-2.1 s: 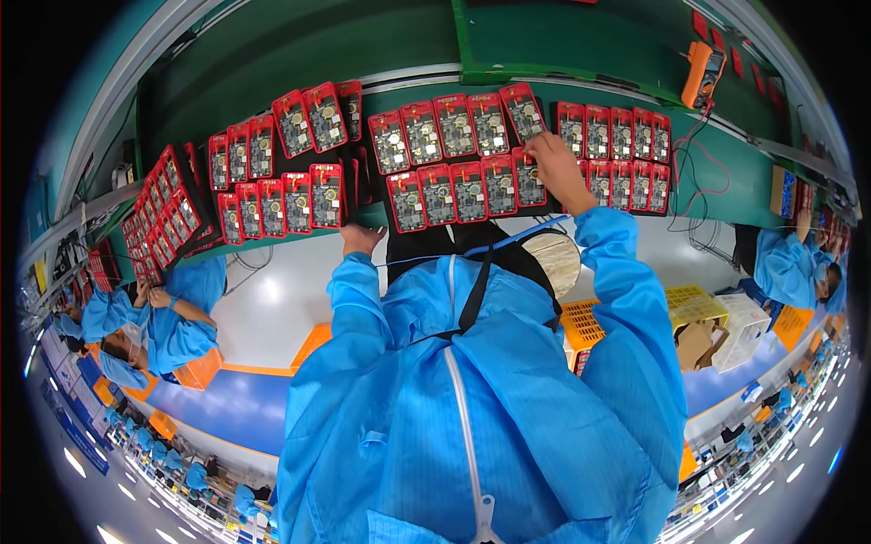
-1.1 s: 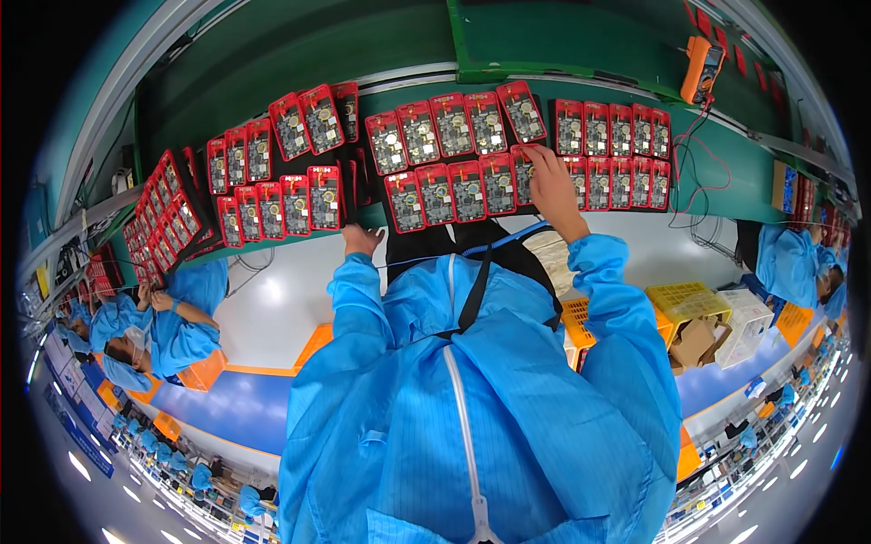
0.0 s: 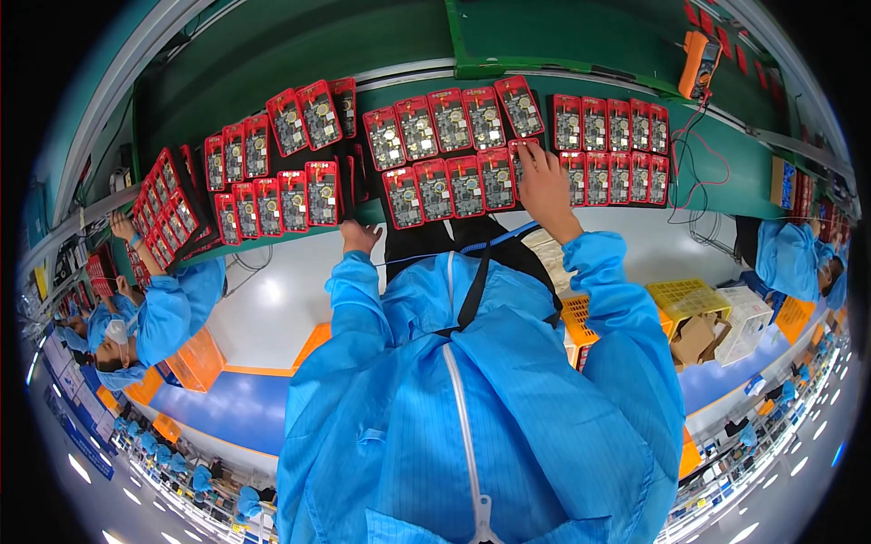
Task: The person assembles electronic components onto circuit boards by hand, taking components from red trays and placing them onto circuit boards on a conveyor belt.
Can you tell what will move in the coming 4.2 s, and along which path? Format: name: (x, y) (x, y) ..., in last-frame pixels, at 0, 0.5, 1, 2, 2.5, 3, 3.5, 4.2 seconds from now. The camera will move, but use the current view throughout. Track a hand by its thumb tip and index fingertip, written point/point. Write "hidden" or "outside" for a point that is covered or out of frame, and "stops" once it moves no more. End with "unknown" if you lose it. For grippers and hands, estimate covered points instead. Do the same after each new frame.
right hand: (528, 178)/(522, 148) (528, 173)/(522, 142) (524, 185)/(534, 154) (504, 121)/(539, 96) (508, 109)/(509, 85) (511, 101)/(512, 84) (485, 114)/(479, 93) (455, 116)/(444, 96)

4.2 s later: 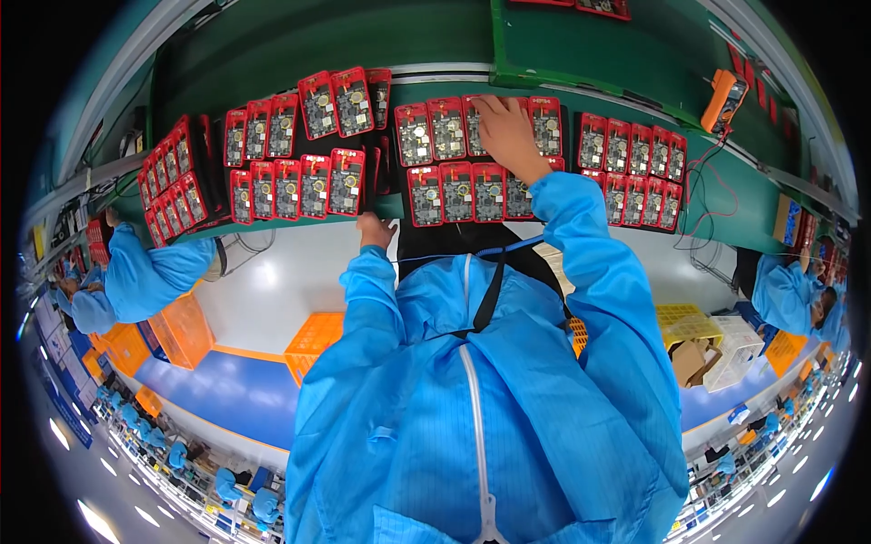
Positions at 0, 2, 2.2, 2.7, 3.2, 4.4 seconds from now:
left hand: (366, 206)/(373, 202) (410, 211)/(398, 199) (427, 215)/(410, 201) (407, 240)/(404, 227) (408, 234)/(405, 226) (387, 221)/(394, 211)
right hand: (484, 122)/(476, 101) (433, 136)/(418, 111) (442, 135)/(430, 110) (428, 141)/(413, 114) (446, 199)/(431, 174) (493, 203)/(488, 171)

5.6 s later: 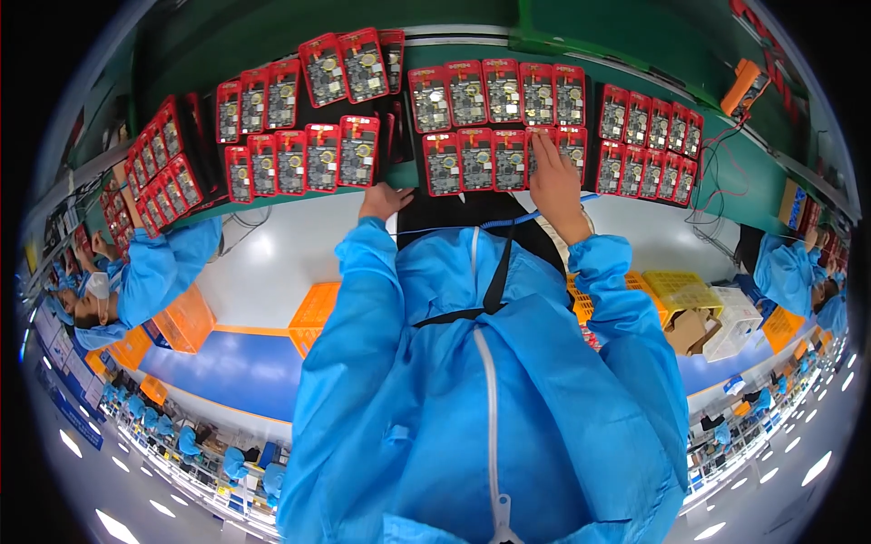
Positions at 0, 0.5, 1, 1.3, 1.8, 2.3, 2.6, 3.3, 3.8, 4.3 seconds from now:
black tray of red circuit board housings: (302, 121) (302, 121) (308, 123) (306, 120) (298, 130) (424, 144) (496, 153) (503, 131) (508, 131) (512, 130)
left hand: (383, 196)/(388, 196) (233, 233)/(236, 220) (240, 149)/(237, 149) (225, 151)/(230, 148) (228, 181)/(236, 171) (321, 181)/(330, 171) (386, 175)/(395, 172) (422, 167)/(401, 152) (461, 204)/(416, 160) (469, 197)/(417, 157)
right hand: (530, 172)/(523, 135) (517, 131)/(514, 115) (398, 125)/(400, 117) (387, 125)/(399, 109) (387, 113)/(391, 110) (556, 137)/(545, 131) (594, 161)/(584, 154) (581, 136)/(582, 125) (550, 187)/(594, 142) (573, 150)/(604, 126)

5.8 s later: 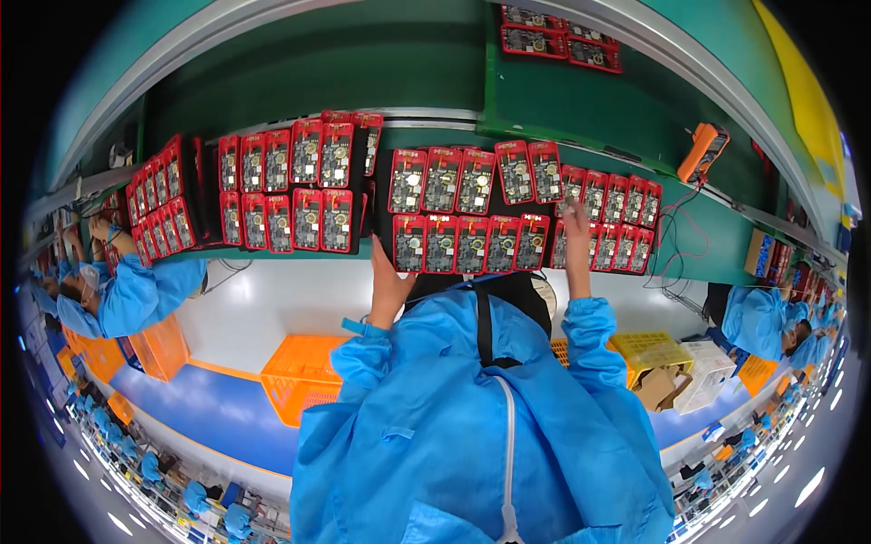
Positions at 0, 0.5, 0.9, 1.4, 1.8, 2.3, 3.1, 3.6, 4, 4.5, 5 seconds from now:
left hand: (415, 271)/(378, 232) (427, 222)/(390, 191) (454, 169)/(448, 147) (477, 158)/(468, 156) (500, 162)/(498, 144) (503, 167)/(504, 147) (449, 180)/(440, 149) (407, 259)/(395, 230) (416, 270)/(392, 230) (421, 258)/(413, 218) (430, 248)/(419, 212)
right hand: (563, 210)/(571, 198) (531, 201)/(555, 174) (518, 179)/(520, 148) (532, 188)/(543, 155) (521, 268)/(548, 244) (513, 273)/(547, 233) (527, 247)/(555, 208) (526, 183)/(528, 158) (487, 178)/(481, 152) (433, 176)/(418, 148) (426, 172)/(413, 150)

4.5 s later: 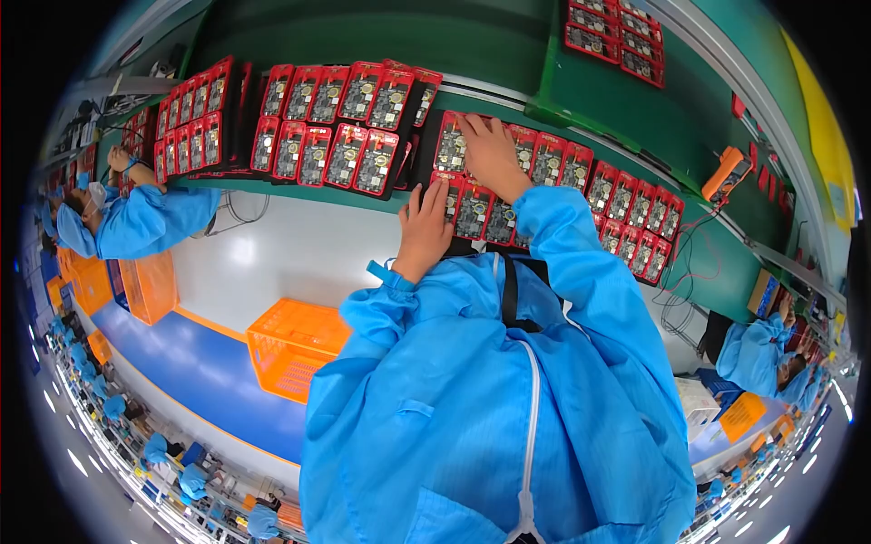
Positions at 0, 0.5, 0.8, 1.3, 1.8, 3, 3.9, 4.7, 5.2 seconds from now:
right hand: (472, 148)/(462, 119) (466, 142)/(457, 120) (473, 145)/(462, 120) (489, 221)/(483, 190) (514, 230)/(516, 196) (554, 239)/(562, 209) (543, 216)/(555, 202) (526, 222)/(538, 205) (407, 164)/(426, 143)

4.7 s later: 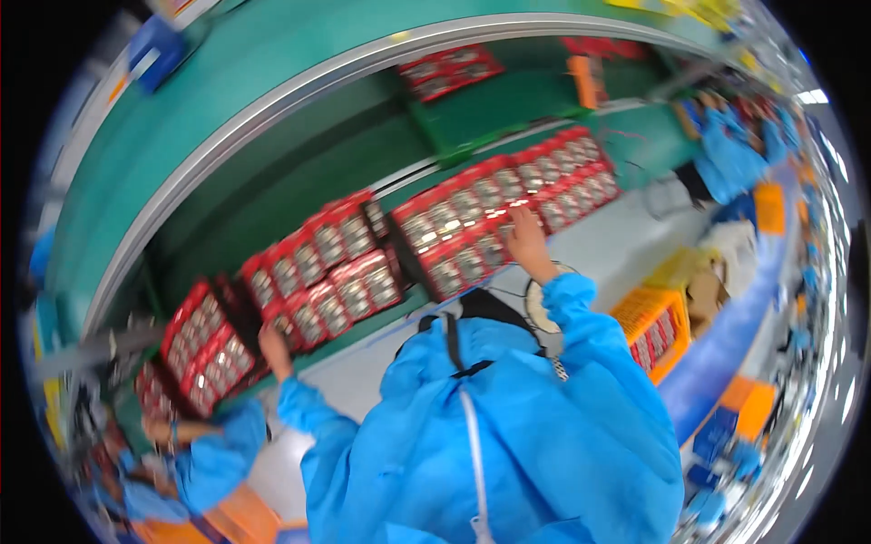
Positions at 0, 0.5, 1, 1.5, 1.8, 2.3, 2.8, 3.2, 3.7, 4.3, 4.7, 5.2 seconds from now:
black tray of red circuit board housings: (324, 280) (319, 279) (320, 279) (413, 257) (463, 231) (447, 241) (447, 238) (447, 239) (454, 233) stops
left hand: (271, 326)/(272, 321) (270, 316)/(269, 312) (267, 319)/(268, 313) (344, 309)/(341, 299) (397, 281)/(395, 272) (387, 294)/(381, 287) (387, 292)/(382, 286) (385, 299)/(380, 292) (382, 260)/(366, 255) (399, 254)/(377, 241) (409, 275)/(390, 252) (433, 299)/(416, 268)
right hand: (505, 233)/(502, 215) (391, 264)/(391, 239) (382, 240)/(381, 237) (492, 216)/(489, 212) (528, 193)/(524, 190) (815, 249)/(827, 210) (783, 192)/(781, 175) (740, 202)/(732, 185) (495, 159)/(484, 150) (466, 188)/(449, 173) (465, 237)/(442, 221) (489, 264)/(466, 240)

